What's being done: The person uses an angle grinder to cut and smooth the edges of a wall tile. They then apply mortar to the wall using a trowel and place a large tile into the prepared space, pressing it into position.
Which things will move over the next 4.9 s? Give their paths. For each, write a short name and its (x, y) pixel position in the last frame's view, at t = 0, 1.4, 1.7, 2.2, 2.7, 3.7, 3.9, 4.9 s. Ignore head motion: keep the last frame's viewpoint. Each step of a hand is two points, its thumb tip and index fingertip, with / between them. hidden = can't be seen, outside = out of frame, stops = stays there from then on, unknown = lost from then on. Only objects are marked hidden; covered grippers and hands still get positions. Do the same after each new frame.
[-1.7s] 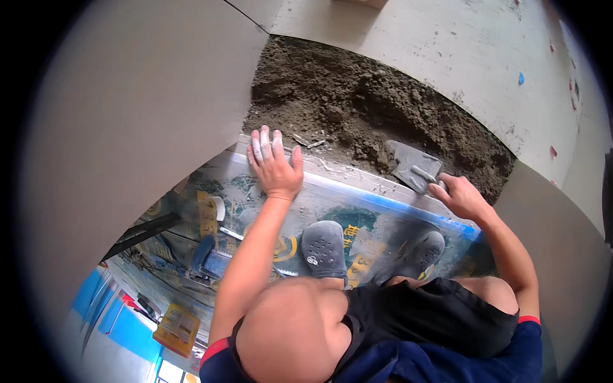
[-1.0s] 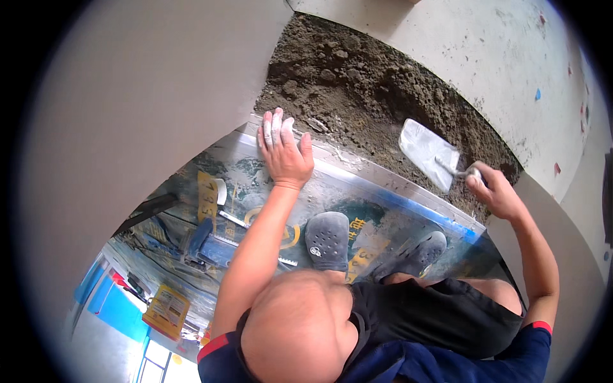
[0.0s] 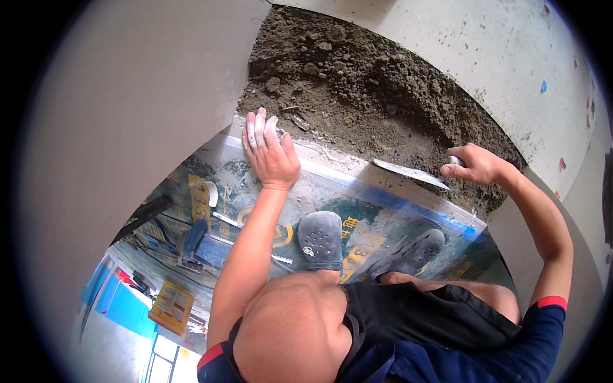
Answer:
steel trowel with yellow-green handle: (428, 176) (421, 182) (410, 177) (427, 196) (424, 201) (471, 248) (472, 247) (475, 237)
right hand: (441, 170)/(457, 168) (436, 173)/(449, 175) (425, 168)/(437, 169) (448, 190)/(460, 189) (445, 202)/(457, 201) (483, 259)/(491, 265) (485, 256)/(494, 262) (474, 237)/(487, 255)

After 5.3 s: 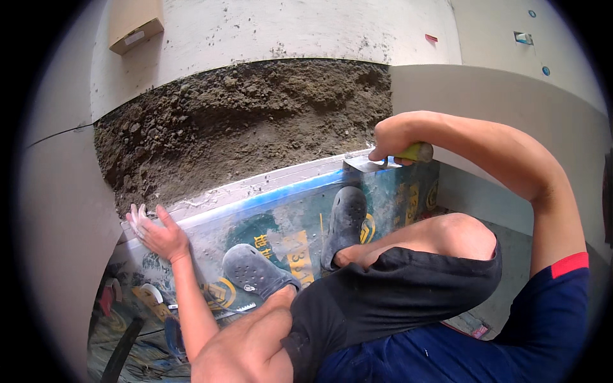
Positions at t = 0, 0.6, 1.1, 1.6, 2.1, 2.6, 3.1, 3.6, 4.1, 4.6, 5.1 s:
steel trowel with yellow-green handle: (377, 163) (378, 149) (376, 139) (374, 134) (376, 159) (373, 142) (375, 167) (375, 177) (380, 183) (406, 204) (414, 208)
long white edge strip: (270, 179) (270, 179) (270, 179) (270, 179) (270, 179) (270, 179) (264, 180) (270, 181) (261, 185) (271, 176) (298, 197)
right hand: (370, 158)/(399, 164) (374, 135)/(378, 137) (372, 109)/(369, 119) (364, 99)/(364, 111) (382, 141)/(374, 143) (372, 107)/(372, 117) (385, 156)/(376, 155) (385, 182)/(374, 174) (401, 183)/(390, 175) (425, 215)/(417, 199) (413, 209)/(401, 198)

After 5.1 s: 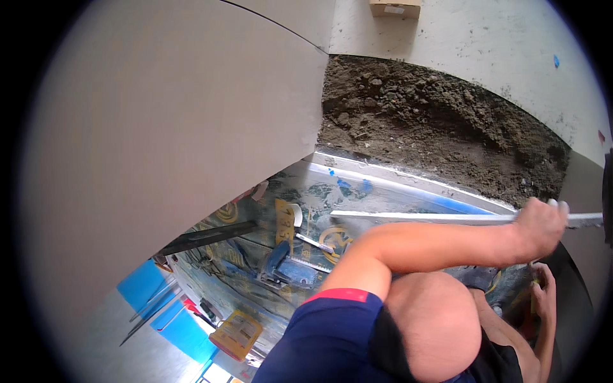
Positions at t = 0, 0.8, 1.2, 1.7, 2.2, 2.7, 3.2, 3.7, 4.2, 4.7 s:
steel trowel with yellow-green handle: (535, 285) (547, 238) (537, 229) (531, 224) (547, 198) (453, 195) (452, 205) (508, 223) (520, 228) (539, 236)
long white edge strip: (474, 219) (395, 217) (393, 230) stops
left hand: (554, 230)/(554, 218) (456, 231)/(453, 219) (407, 169)/(369, 146) (375, 172)/(355, 159) (430, 197)/(424, 180) (441, 259)/(443, 254) (440, 259)/(441, 252) (434, 248)/(434, 241) (439, 245)/(440, 239) (440, 246)/(440, 239)
right hand: (534, 285)/(533, 271) (550, 266)/(555, 257) (544, 259)/(549, 250) (540, 252)/(547, 242) (542, 248)/(553, 230) (464, 236)/(476, 228) (462, 243)/(476, 238) (508, 257)/(522, 254) (521, 260)/(534, 257) (537, 266)/(548, 266)

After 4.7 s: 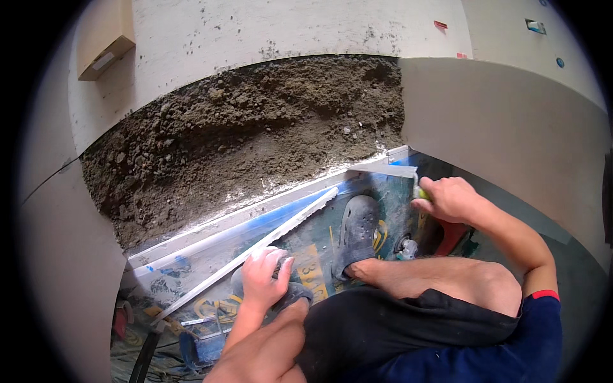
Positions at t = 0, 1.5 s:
steel trowel with yellow-green handle: (400, 172) (418, 174)

